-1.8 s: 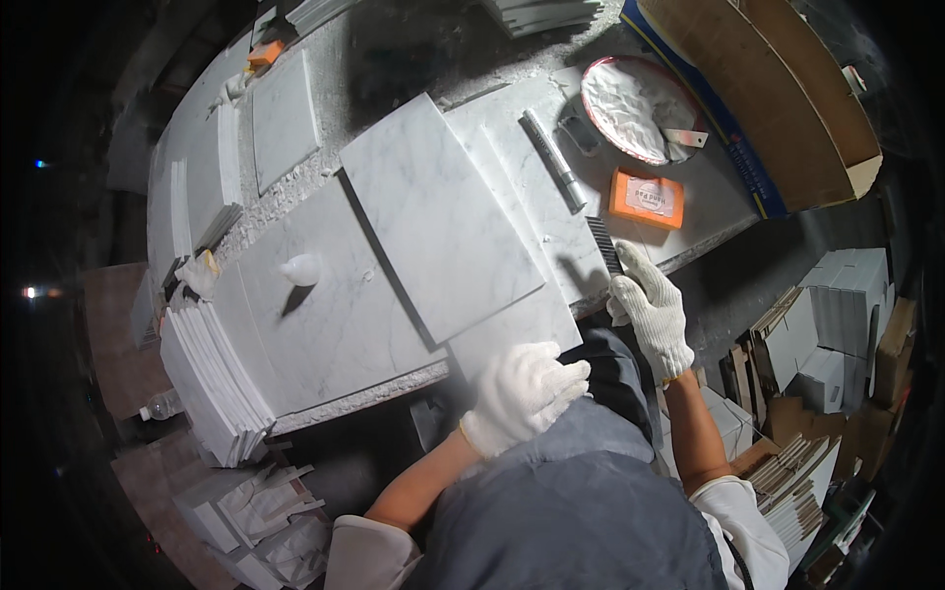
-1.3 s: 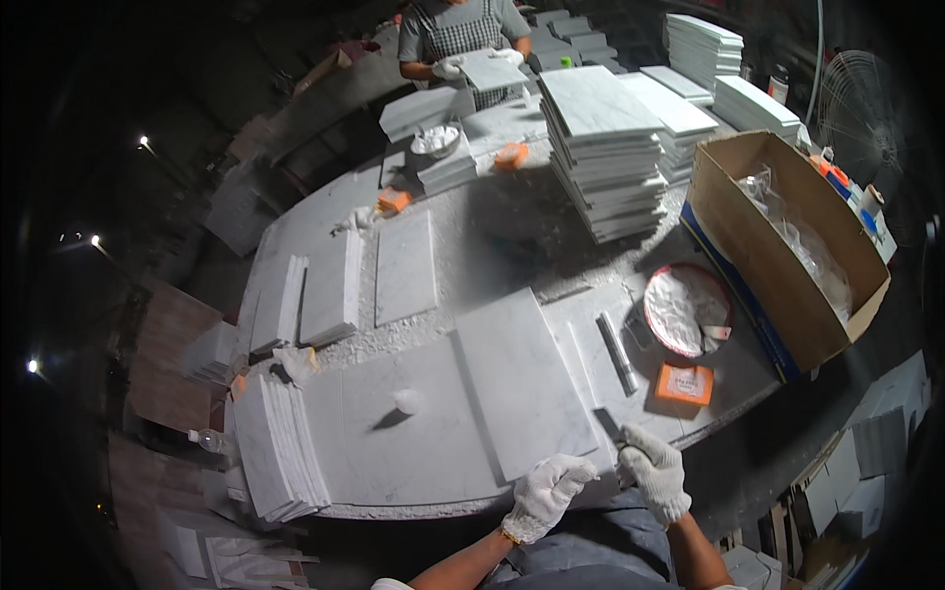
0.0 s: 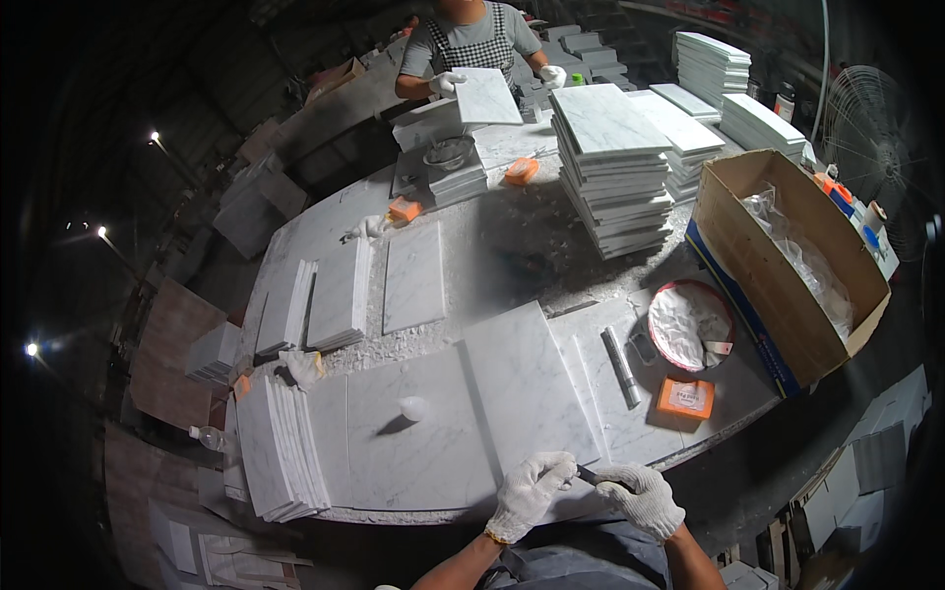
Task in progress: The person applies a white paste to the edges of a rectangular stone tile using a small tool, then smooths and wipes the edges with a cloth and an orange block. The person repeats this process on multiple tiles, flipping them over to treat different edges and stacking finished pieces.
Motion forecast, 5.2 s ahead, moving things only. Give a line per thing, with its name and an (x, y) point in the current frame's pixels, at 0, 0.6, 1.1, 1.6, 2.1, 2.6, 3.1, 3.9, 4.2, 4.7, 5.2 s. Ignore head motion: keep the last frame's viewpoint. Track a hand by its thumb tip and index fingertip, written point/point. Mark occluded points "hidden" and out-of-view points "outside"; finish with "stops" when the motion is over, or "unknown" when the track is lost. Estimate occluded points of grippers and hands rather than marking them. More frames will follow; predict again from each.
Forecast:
long dark metal blade: (586, 475) (594, 482) (643, 468) (617, 464) (585, 472) (561, 463) (579, 461) (584, 478) (588, 479) (573, 462) (575, 459)
left hand: (570, 467)/(568, 461) (570, 475)/(569, 471) (530, 464)/(523, 467) (587, 506)/(587, 483) (594, 494)/(592, 502) (576, 482)/(578, 487) (584, 489)/(584, 482) (580, 501)/(582, 505) (580, 502)/(584, 500) (558, 483)/(555, 471) (561, 483)/(558, 470)
right hand: (598, 489)/(597, 480) (607, 495)/(607, 486) (657, 483)/(655, 476) (627, 485)/(630, 465) (599, 498)/(598, 475) (635, 474)/(628, 459) (637, 470)/(628, 464) (592, 449)/(588, 454) (598, 449)/(593, 464) (728, 345)/(747, 320) (723, 338)/(723, 334)

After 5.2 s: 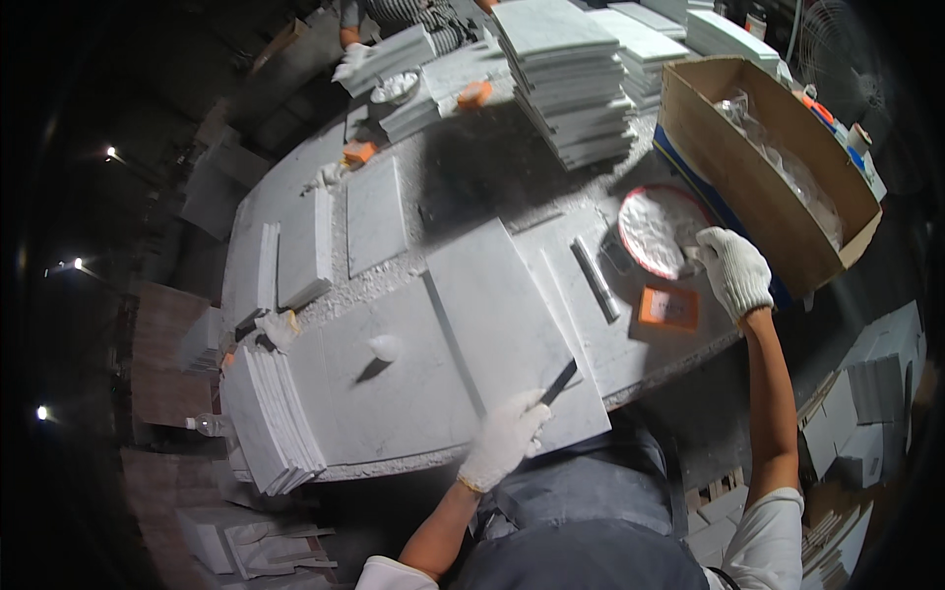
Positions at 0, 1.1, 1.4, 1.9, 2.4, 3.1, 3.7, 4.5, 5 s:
long dark metal blade: (558, 383) (612, 376) (613, 373) (611, 377) (610, 379) (610, 380) (609, 381) (606, 386) (597, 319)
small paste-stained scraper blade: (694, 252) (627, 364) (621, 366) (627, 364) (615, 372) (611, 375) (621, 369) (624, 383) (659, 370)
left hand: (545, 410)/(542, 396) (606, 388)/(608, 391) (604, 390)/(606, 393) (603, 393)/(603, 396) (601, 396)/(601, 399) (601, 399)/(602, 398) (600, 401)/(602, 402) (577, 408)/(584, 397) (594, 333)/(590, 324)
right hand: (704, 246)/(703, 242) (638, 392)/(635, 379) (635, 391)/(634, 381) (638, 387)/(638, 380) (630, 395)/(627, 383) (619, 405)/(619, 391) (626, 401)/(624, 386) (634, 404)/(632, 393) (664, 394)/(671, 380)

